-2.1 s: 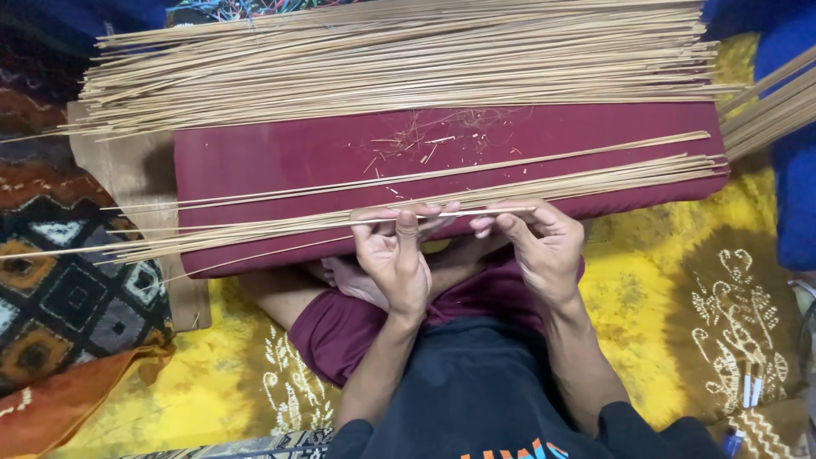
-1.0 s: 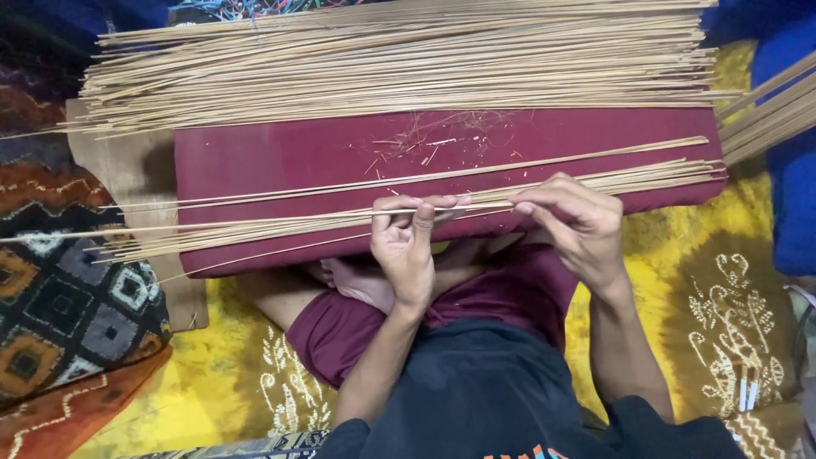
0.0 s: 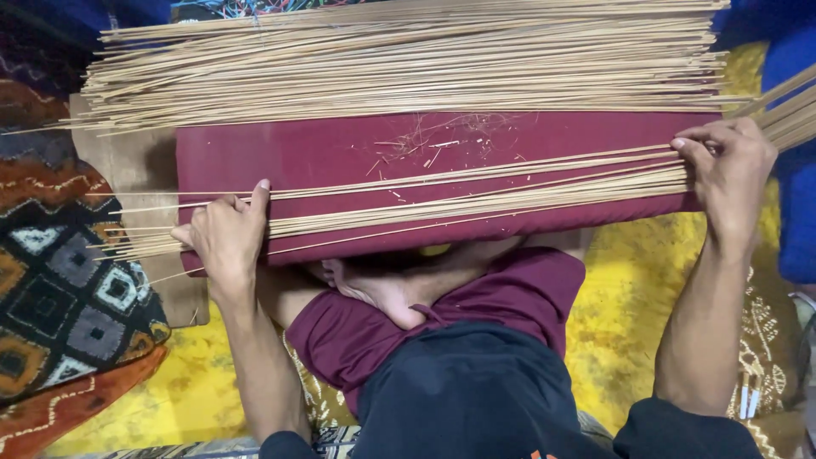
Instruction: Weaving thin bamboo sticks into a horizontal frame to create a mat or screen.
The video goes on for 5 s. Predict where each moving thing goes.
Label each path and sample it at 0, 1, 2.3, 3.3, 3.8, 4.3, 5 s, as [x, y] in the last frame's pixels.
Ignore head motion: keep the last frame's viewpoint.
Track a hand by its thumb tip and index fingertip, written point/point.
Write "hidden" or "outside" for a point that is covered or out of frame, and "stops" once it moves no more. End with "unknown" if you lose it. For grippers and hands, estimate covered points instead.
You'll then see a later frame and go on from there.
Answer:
thin bamboo stick: hidden [481, 64] [591, 208] [617, 207] [597, 232] [587, 242] [552, 226]
left hand: [264, 186]/[248, 227] [320, 142]/[317, 129] [326, 208]/[360, 206] [412, 219]/[437, 219] [405, 229]/[435, 228] [381, 230]/[410, 224] [411, 219]/[425, 217]
right hand: [679, 140]/[687, 131] [591, 47]/[591, 41] [570, 192]/[556, 201] [565, 193]/[548, 201] [517, 225]/[492, 230] [525, 234]/[495, 238] [502, 218]/[483, 225]

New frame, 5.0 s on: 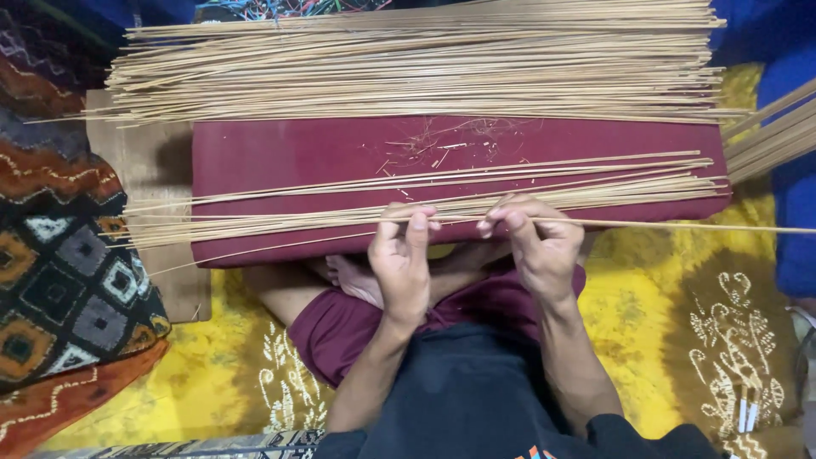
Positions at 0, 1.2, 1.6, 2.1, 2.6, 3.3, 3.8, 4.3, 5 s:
thin bamboo stick: [561, 221] [513, 215] [492, 220] [467, 225] [442, 217] [410, 224] [389, 227] [368, 227] [351, 224]
left hand: [421, 212]/[434, 210] [388, 217]/[400, 204] [415, 209]/[416, 202] [421, 217]/[400, 205] [393, 215]/[385, 203] [413, 212]/[382, 191] [416, 214]/[393, 201] [418, 212]/[419, 210] [422, 207]/[407, 211]
right hand: [512, 212]/[491, 219] [514, 209]/[498, 211] [508, 216]/[493, 220] [496, 222]/[485, 223] [524, 207]/[508, 207] [480, 225]/[475, 222] [488, 221]/[487, 220] [519, 212]/[511, 212] [524, 208]/[520, 211]

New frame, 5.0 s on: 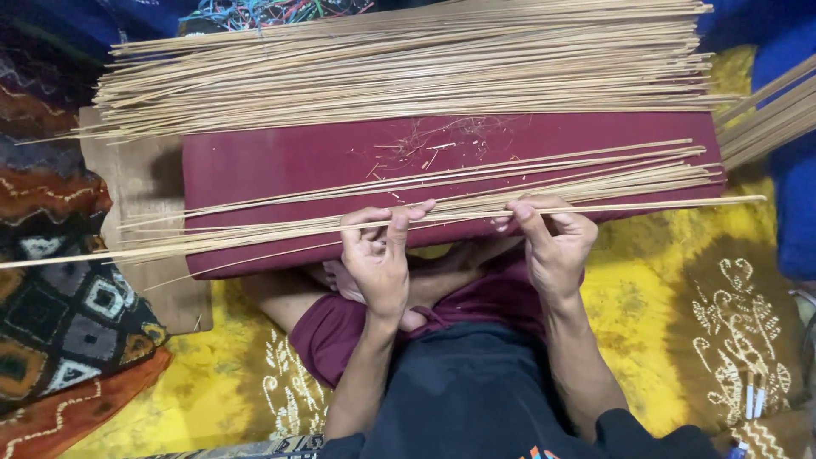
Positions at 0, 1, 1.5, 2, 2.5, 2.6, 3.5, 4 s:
thin bamboo stick: [338, 229] [287, 231] [269, 228] [248, 231] [250, 233] [250, 234] [251, 249] [252, 246]
right hand: [513, 206]/[509, 209] [502, 203]/[505, 206] [504, 205]/[501, 212] [543, 202]/[501, 210] [527, 214]/[521, 203] [516, 224]/[518, 205] [548, 204]/[548, 202] [556, 208]/[559, 206]

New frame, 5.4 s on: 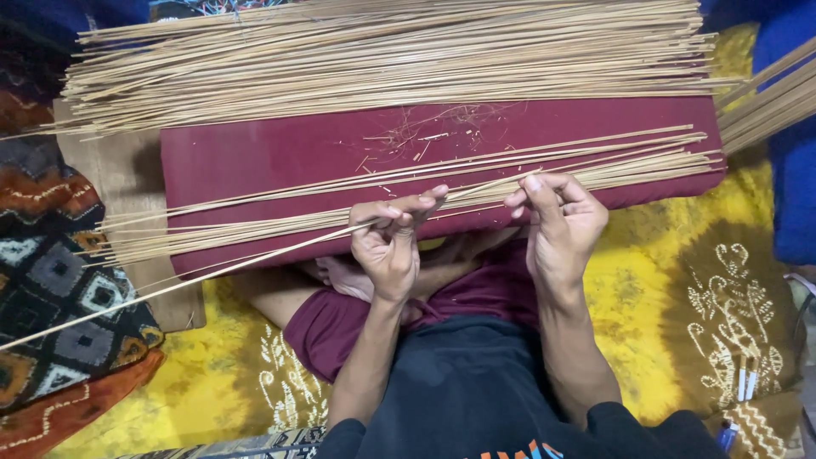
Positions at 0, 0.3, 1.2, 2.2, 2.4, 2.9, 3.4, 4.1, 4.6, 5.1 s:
thin bamboo stick: [242, 264] [240, 243] [237, 254] [227, 232] [260, 218] [298, 197] [396, 179] [395, 171] [395, 172] [403, 172]
left hand: [405, 212]/[396, 214] [391, 203]/[380, 201] [398, 204]/[386, 200] [390, 196]/[382, 191] [356, 195]/[364, 182] [330, 185]/[351, 173] [267, 201]/[262, 221] [299, 192]/[291, 181] [302, 192]/[289, 177] [298, 158]/[290, 148]
right hand: [531, 180]/[528, 182] [512, 196]/[514, 200] [513, 174]/[512, 177] [513, 173]/[504, 185] [569, 148]/[568, 141] [554, 146]/[552, 145] [611, 136]/[611, 133] [559, 160]/[556, 136] [560, 135]/[563, 118] [545, 33]/[544, 32]

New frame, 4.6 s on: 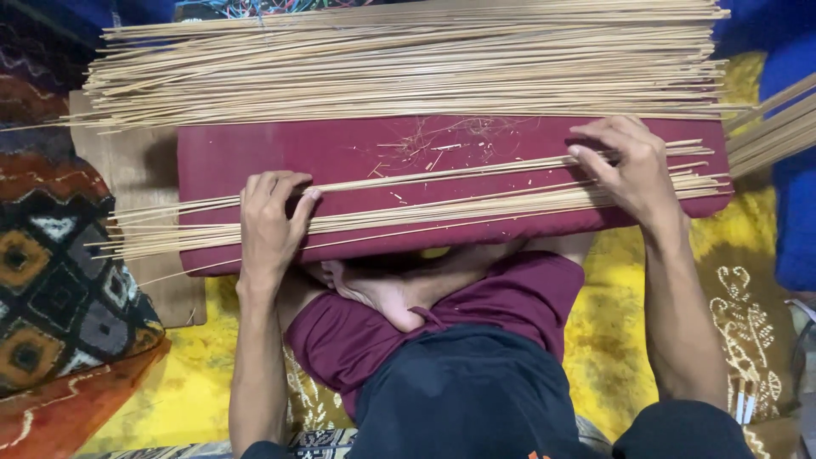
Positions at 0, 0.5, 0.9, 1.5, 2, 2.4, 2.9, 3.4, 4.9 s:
thin bamboo stick: hidden [428, 67] [449, 122] [582, 217] [628, 214] [615, 232] stops
left hand: [319, 194]/[308, 178] [318, 160]/[310, 150] [231, 118]/[249, 92] [380, 204]/[412, 206] [421, 220]/[448, 220] [431, 229]/[458, 225] [422, 237]/[445, 231] [425, 239]/[441, 239] [445, 234]/[455, 241]
right hand: [574, 150]/[577, 134] [563, 51]/[563, 51] [654, 96]/[676, 101] [546, 204]/[535, 211] [588, 200]/[573, 192] [518, 224]/[496, 231] [527, 227]/[503, 236] [522, 230]/[497, 237] [519, 233]/[497, 241]

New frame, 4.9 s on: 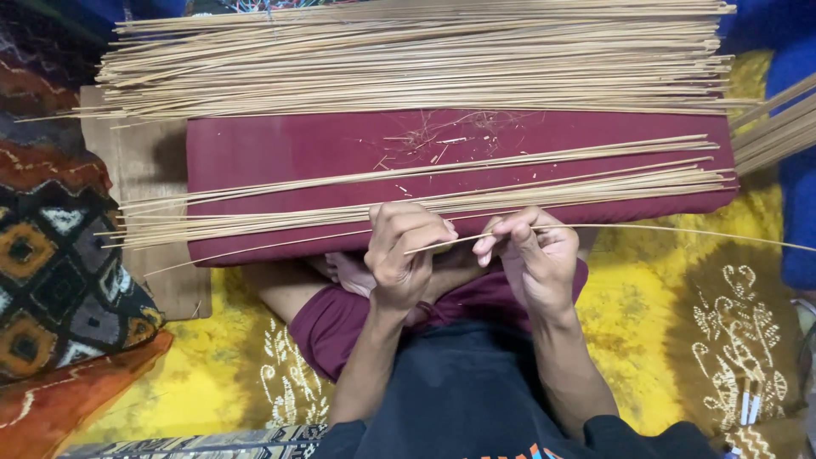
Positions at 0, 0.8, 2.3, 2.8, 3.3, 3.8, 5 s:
thin bamboo stick: [618, 226] [613, 243] [608, 234] [608, 233] [609, 238] [608, 234] [609, 222]
left hand: [448, 225]/[458, 232] [440, 235]/[441, 235] [449, 224]/[447, 227] [438, 223]/[443, 227] [432, 224]/[437, 235] [425, 227]/[429, 233] [419, 227]/[419, 223]
right hand: [522, 224]/[500, 233] [518, 239]/[498, 244] [508, 221]/[488, 227] [511, 221]/[491, 227] [506, 230]/[486, 236] [510, 226]/[490, 232] [516, 213]/[497, 219]

